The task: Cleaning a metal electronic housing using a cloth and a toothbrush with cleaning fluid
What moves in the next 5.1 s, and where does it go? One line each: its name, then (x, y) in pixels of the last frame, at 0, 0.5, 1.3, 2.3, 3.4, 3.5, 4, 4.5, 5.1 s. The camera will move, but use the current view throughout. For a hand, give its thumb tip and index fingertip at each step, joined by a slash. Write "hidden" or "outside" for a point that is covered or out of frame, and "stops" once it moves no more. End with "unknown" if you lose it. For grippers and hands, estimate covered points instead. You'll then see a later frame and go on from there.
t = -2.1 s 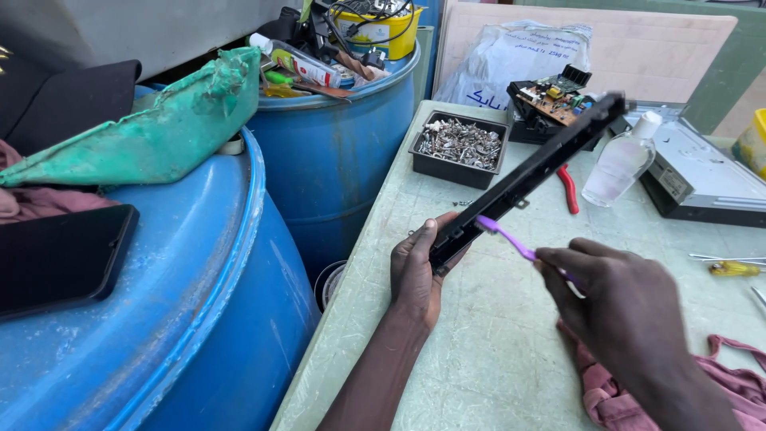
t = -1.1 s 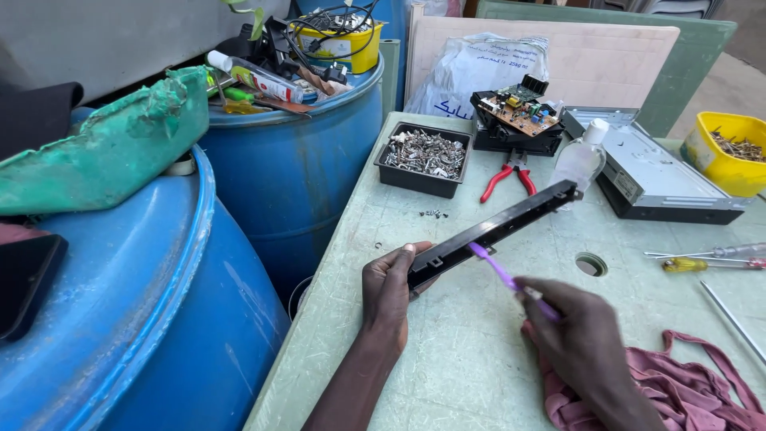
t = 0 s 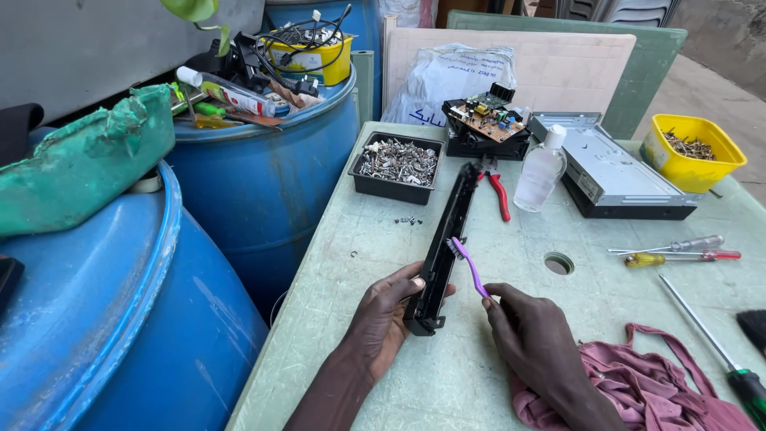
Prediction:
long black housing panel: (448, 243) (452, 245) (461, 238) (436, 203) (432, 205) (437, 203) (434, 208) (428, 212) (467, 265)
purple toothbrush: (476, 279) (465, 296) (473, 301) (429, 296) (433, 284) (428, 274) (423, 280) (415, 307) (492, 278)
left hand: (425, 281)/(438, 258) (420, 279)/(436, 258) (418, 279)/(434, 259) (407, 262)/(410, 245) (396, 258)/(406, 245) (399, 261)/(408, 247) (401, 265)/(410, 250) (397, 259)/(405, 247) (445, 293)/(434, 274)
right hand: (484, 305)/(478, 294) (475, 323)/(466, 299) (497, 338)/(482, 307) (434, 357)/(432, 318) (434, 341)/(429, 294) (432, 331)/(426, 282) (420, 332)/(421, 287) (439, 348)/(427, 307) (502, 302)/(490, 283)

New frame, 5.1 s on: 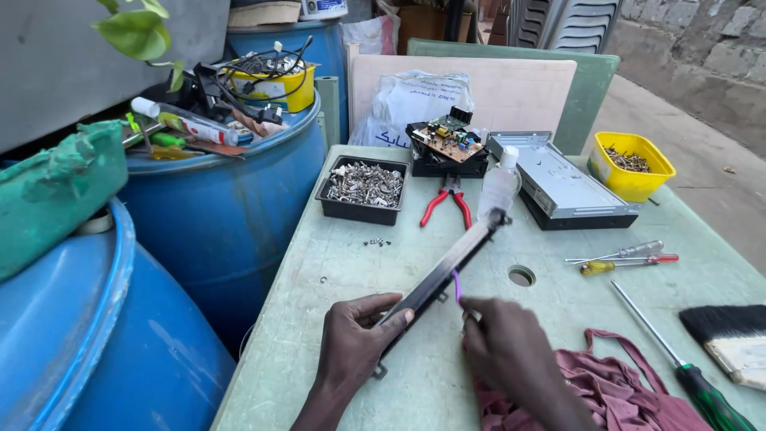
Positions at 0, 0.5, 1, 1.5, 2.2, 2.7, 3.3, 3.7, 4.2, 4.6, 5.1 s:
long black housing panel: (433, 285) (438, 297) (435, 297) (435, 297) (428, 303) (416, 314) stops
purple toothbrush: (458, 296) (474, 291) (507, 275) (480, 313) (499, 301) (520, 289) (539, 285) (534, 296) (523, 299) (519, 301) (513, 303)
left hand: (413, 314)/(402, 296) (423, 324)/(405, 297) (437, 321)/(430, 275) (436, 311)/(433, 274) (419, 317)/(430, 282) (387, 324)/(412, 301) (443, 322)/(447, 290) stops
right hand: (469, 319)/(457, 301) (480, 317)/(470, 296) (528, 286)/(506, 271) (491, 327)/(488, 332) (521, 321)/(499, 305) (550, 292)/(525, 284) (569, 294)/(548, 276) (562, 297)/(546, 287) (553, 302)/(541, 297) (547, 301)/(537, 298) (541, 306)/(532, 301)

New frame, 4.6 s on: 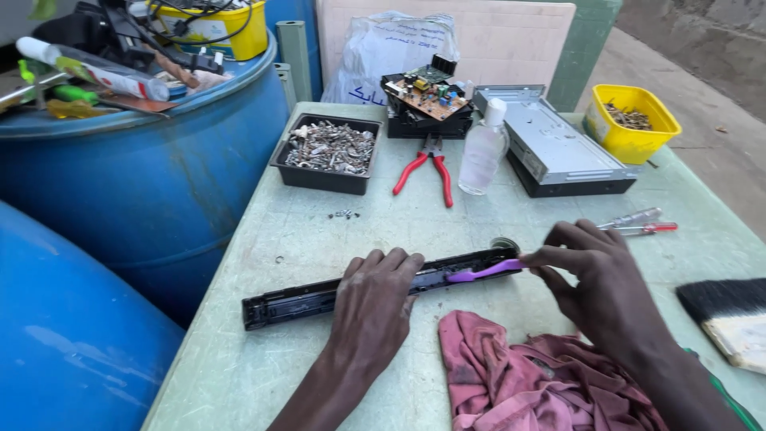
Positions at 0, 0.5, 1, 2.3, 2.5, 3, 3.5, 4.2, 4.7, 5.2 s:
purple toothbrush: (496, 269) (489, 272) (475, 280) (530, 274) (538, 279) (550, 273) (548, 263) (543, 269) (527, 272) (551, 270)
right hand: (527, 269)/(516, 266) (520, 275)/(510, 269) (506, 282)/(490, 275) (565, 282)/(551, 275) (561, 293)/(552, 285) (575, 284)/(567, 277) (576, 262)/(564, 252) (573, 270)/(563, 260) (552, 273)/(547, 264) (580, 285)/(575, 275)

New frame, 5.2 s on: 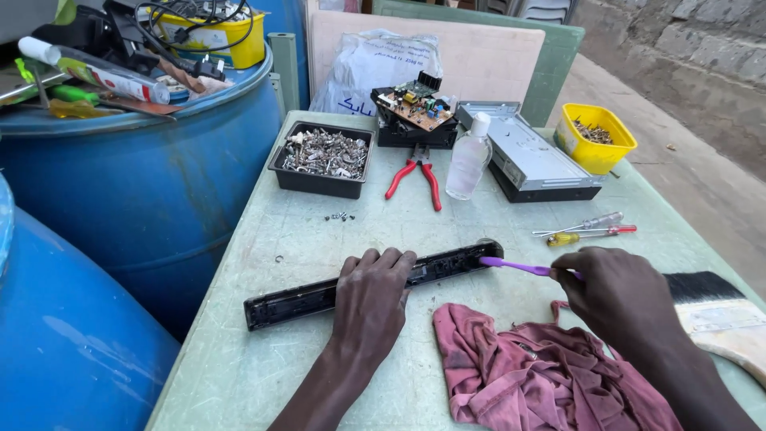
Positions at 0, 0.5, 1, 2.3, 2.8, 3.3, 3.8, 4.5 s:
purple toothbrush: (529, 268) (518, 272) (511, 284) (498, 289) (477, 298) (465, 311) (418, 330) (407, 340)
left hand: (407, 293)/(411, 254) (405, 294)/(410, 255) (406, 292)/(411, 255) (389, 282)/(416, 259) (415, 299)/(414, 254) (382, 308)/(399, 269) (362, 303)/(378, 273) (360, 304)/(377, 273)
right hand: (555, 281)/(550, 273) (531, 284)/(527, 277) (541, 303)/(539, 312) (519, 302)/(512, 299) (493, 316)/(484, 309) (479, 335)/(472, 328) (434, 358)/(425, 344) (443, 370)/(420, 339)

